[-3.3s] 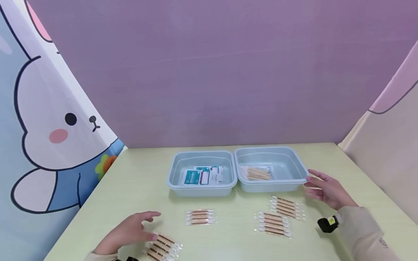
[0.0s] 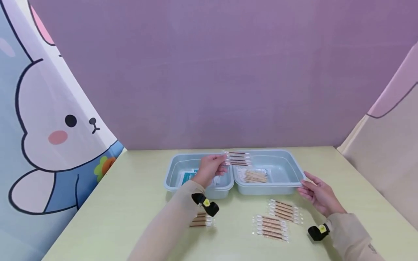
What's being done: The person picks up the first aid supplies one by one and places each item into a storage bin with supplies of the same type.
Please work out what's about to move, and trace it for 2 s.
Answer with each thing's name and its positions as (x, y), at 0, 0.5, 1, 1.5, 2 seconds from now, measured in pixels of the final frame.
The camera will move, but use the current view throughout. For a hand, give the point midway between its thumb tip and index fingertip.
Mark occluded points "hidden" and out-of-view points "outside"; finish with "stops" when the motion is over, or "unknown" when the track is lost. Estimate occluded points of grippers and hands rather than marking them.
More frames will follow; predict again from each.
clear pack of brown cotton swabs: (237, 159) (243, 152) (245, 150) (252, 157) (254, 159)
left hand: (227, 157) (232, 151) (235, 150) (244, 154) (246, 156)

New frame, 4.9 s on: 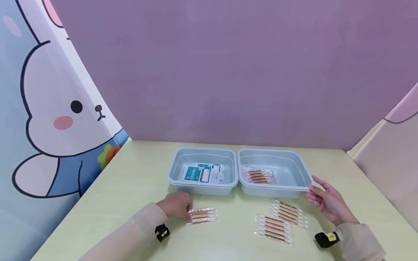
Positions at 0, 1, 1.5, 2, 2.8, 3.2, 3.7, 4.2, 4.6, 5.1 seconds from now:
small clear pack of brown cotton swabs: (202, 215) (215, 205) (225, 185) (230, 181) (247, 165) (257, 162) (258, 158) (254, 163) (254, 161) (264, 176)
left hand: (188, 218) (202, 212) (216, 193) (221, 187) (239, 168) (249, 164) (250, 156) (250, 157) (253, 160) (263, 159)

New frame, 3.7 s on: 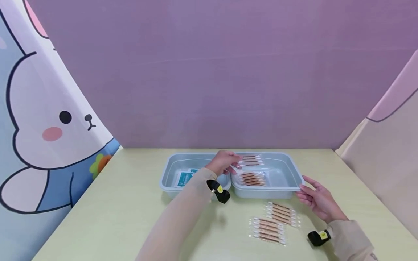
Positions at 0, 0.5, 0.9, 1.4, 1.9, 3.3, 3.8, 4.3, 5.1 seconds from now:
small clear pack of brown cotton swabs: (250, 160) (246, 165) (246, 163) (257, 178) stops
clear pack of brown cotton swabs: (268, 231) (268, 231) (268, 231) (268, 231) (268, 231) hidden hidden (272, 247) (269, 180)
left hand: (242, 159) (241, 160) (245, 162) (254, 160) (273, 205) unknown

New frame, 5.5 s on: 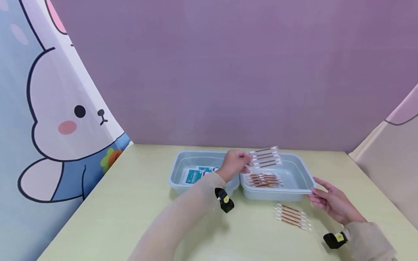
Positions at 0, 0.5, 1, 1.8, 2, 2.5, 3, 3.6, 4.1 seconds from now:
clear pack of brown cotton swabs: (265, 157) (263, 156) (258, 160) (258, 166) (259, 169) (270, 179) stops
left hand: (252, 159) (251, 151) (247, 152) (249, 158) (250, 160) (255, 163) (276, 175) (291, 195) (296, 213)

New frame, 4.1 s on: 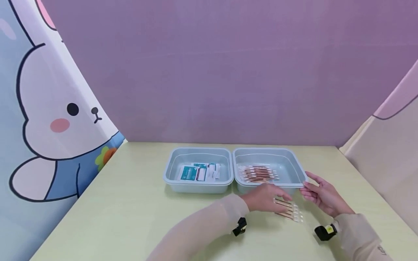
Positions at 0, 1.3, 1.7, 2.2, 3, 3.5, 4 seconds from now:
clear pack of brown cotton swabs: (287, 210) (285, 212) (279, 224) (276, 231) (267, 231) (279, 199) hidden
left hand: (288, 206) (275, 215) (270, 221) (264, 228) (263, 220) (270, 193) unknown

